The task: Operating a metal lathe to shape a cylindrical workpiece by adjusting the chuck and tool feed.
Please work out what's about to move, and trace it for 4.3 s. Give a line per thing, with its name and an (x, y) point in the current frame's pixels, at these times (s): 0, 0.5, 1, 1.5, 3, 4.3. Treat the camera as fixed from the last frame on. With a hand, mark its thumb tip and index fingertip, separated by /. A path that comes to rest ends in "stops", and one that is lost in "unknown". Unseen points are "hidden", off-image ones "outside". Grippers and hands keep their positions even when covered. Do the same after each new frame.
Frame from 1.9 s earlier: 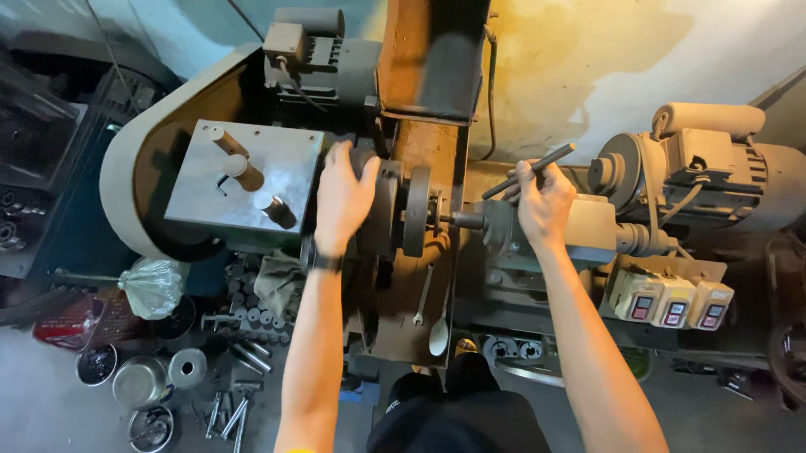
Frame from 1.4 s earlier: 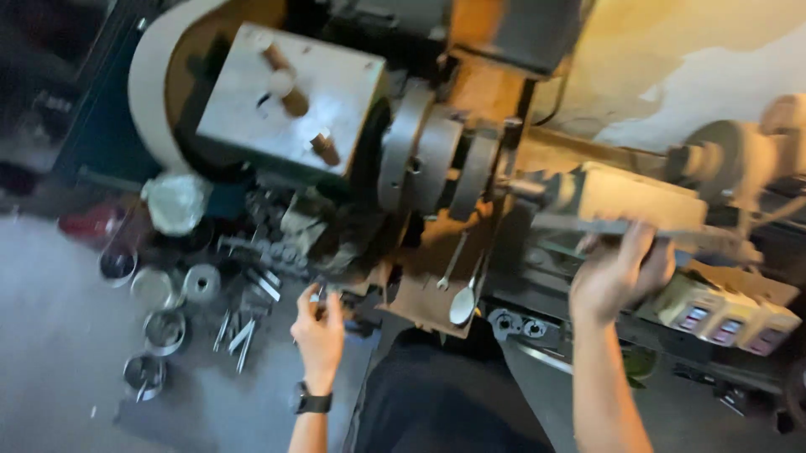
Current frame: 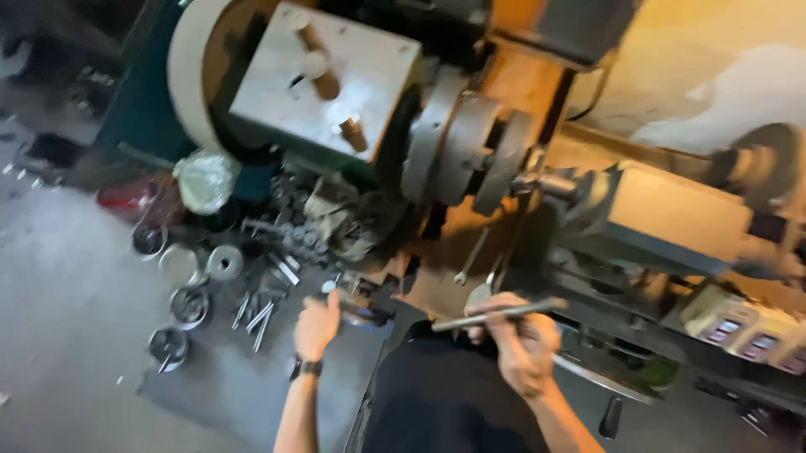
dark metal T-handle chuck key: (500, 315) (667, 144) (659, 145) (655, 149) hidden (505, 231)
small metal handwheel with crank: (358, 310) (376, 324) stops
left hand: (334, 293)/(318, 309) (466, 85)/(440, 90) (422, 211)/(403, 188) (468, 88)/(442, 81) (465, 87)/(436, 91) (467, 91)/(434, 77)
right hand: (495, 312)/(484, 308) (659, 136)/(656, 138) (650, 136)/(645, 140) (646, 140)/(642, 143) (482, 228)/(493, 222) (511, 203)/(514, 194)

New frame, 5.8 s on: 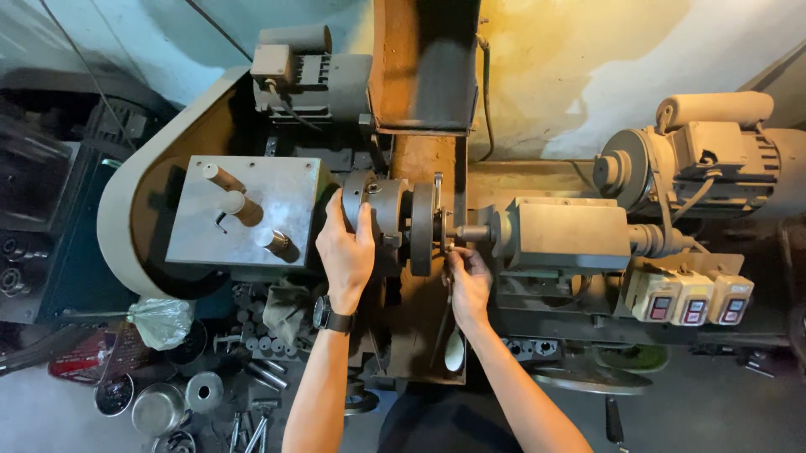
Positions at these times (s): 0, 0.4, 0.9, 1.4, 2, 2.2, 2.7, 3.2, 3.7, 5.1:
dark metal T-handle chuck key: (450, 274) (458, 274) (450, 277) (455, 275) (451, 277) (452, 276) (460, 275) (450, 275) (447, 297) (452, 327)
left hand: (366, 207)/(344, 190) (365, 258)/(334, 241) (366, 210)/(346, 191) (363, 238)/(339, 216) (369, 193)/(346, 181) (370, 200)/(351, 184) (367, 250)/(341, 231) (371, 187)/(346, 175) (370, 181)/(346, 169) (372, 285)/(347, 269)
right hand: (451, 254)/(449, 254) (463, 252)/(462, 249) (453, 256)/(448, 255) (462, 258)/(459, 260) (454, 253)/(450, 253) (453, 254)/(450, 257) (463, 258)/(462, 257) (452, 252)/(449, 250) (457, 269)/(455, 268) (445, 335)/(440, 331)

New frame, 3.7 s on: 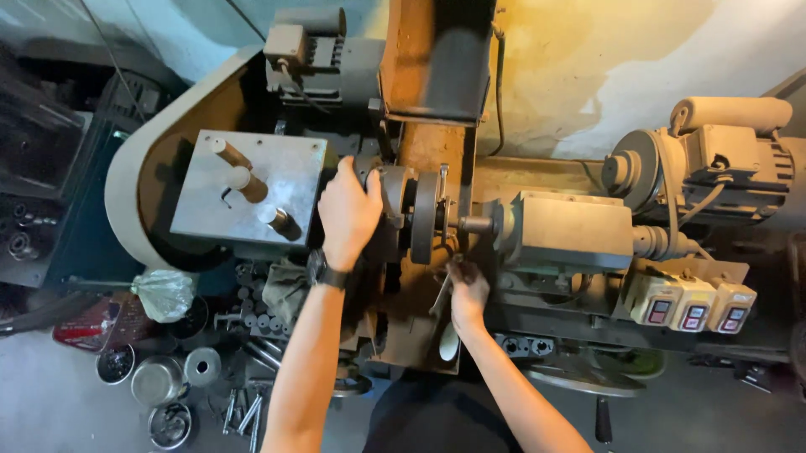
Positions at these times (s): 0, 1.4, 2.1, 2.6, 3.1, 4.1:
dark metal T-handle chuck key: (445, 289) (447, 319) (442, 325) (444, 321) (449, 323) (426, 345)
left hand: (372, 168)/(349, 155) (369, 273)/(345, 255) (384, 152)/(360, 152) (367, 273)/(341, 254) (371, 175)/(353, 156) (340, 390)/(348, 402)
right hand: (456, 262)/(454, 261) (440, 327)/(435, 322) (439, 326)/(435, 315) (448, 324)/(438, 313) (442, 325)/(440, 315) (410, 350)/(404, 340)

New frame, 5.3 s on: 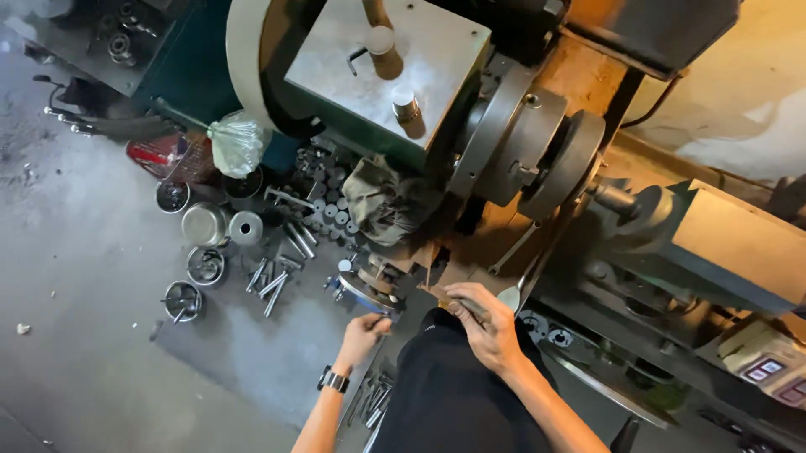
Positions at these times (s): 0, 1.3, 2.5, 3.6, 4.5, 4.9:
dark metal T-handle chuck key: (471, 308) (472, 310) (500, 324) (740, 172) (731, 179) (517, 307)
small metal handwheel with crank: (369, 293) (374, 295) (367, 303) (367, 313) (367, 313) (377, 303)
left hand: (389, 324)/(388, 328) (345, 270)/(345, 287) (333, 265)/(330, 276) (472, 208)/(454, 177) (451, 236)/(436, 209) (362, 285)/(352, 293)
right hand: (452, 306)/(449, 295) (454, 309)/(455, 295) (480, 320)/(482, 308) (729, 161)/(722, 157) (726, 169)/(720, 167) (507, 303)/(499, 296)

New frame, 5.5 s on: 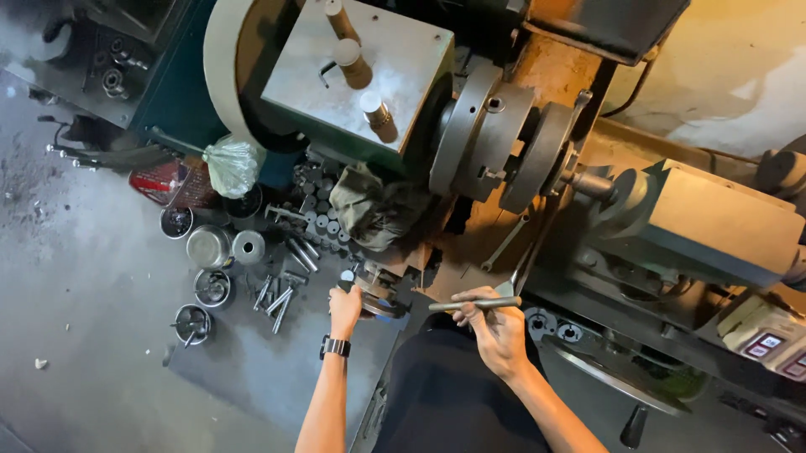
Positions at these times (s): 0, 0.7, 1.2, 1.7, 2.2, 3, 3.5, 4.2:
dark metal T-handle chuck key: (475, 305) (694, 142) (686, 146) (677, 145) (695, 142) (721, 129) (596, 71) (702, 116)
round steel lathe chuck: (485, 136) (484, 139) (486, 138) (482, 141) (477, 135) (502, 135) (483, 139) (493, 130)
small metal handwheel with crank: (374, 303) (444, 339) stops
left hand: (357, 285)/(343, 293) (510, 71)/(476, 76) (458, 177)/(435, 142) (501, 74)/(473, 62) (448, 217)/(422, 186) (474, 134)/(451, 94) (499, 72)/(464, 80) (478, 134)/(461, 102)
right hand: (465, 306)/(457, 300) (686, 133)/(683, 133) (677, 131)/(672, 134) (668, 135)/(664, 138) (683, 131)/(676, 135) (723, 115)/(702, 118) (583, 68)/(586, 90) (694, 109)/(689, 109)

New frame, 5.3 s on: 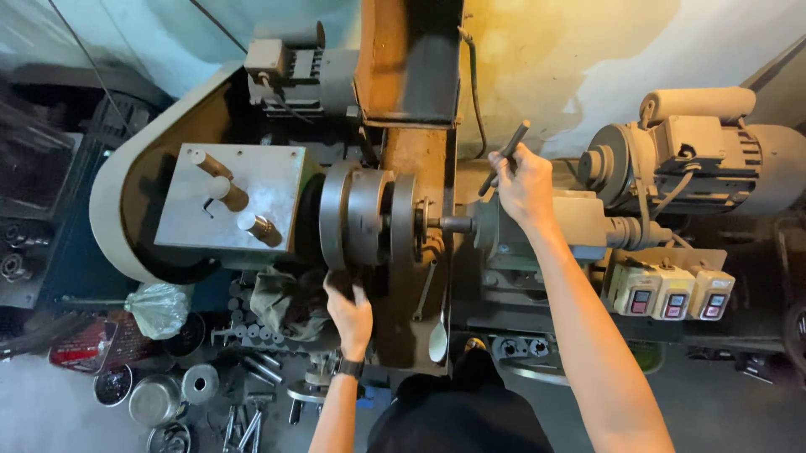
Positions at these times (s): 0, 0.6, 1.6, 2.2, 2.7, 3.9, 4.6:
dark metal T-handle chuck key: (504, 159) (448, 158) (513, 151) (506, 154) (510, 152) stops
left hand: (356, 282)/(332, 268) (355, 167)/(334, 170) (342, 224)/(317, 205) (355, 168)/(336, 150) (346, 250)/(320, 229) (356, 271)/(329, 255) (358, 160)/(332, 153)
right hand: (495, 154)/(496, 155) (449, 127)/(448, 137) (507, 150)/(507, 146) (499, 153)/(504, 154) (501, 150)/(505, 150) (506, 146)/(506, 146) (506, 145)/(508, 147)

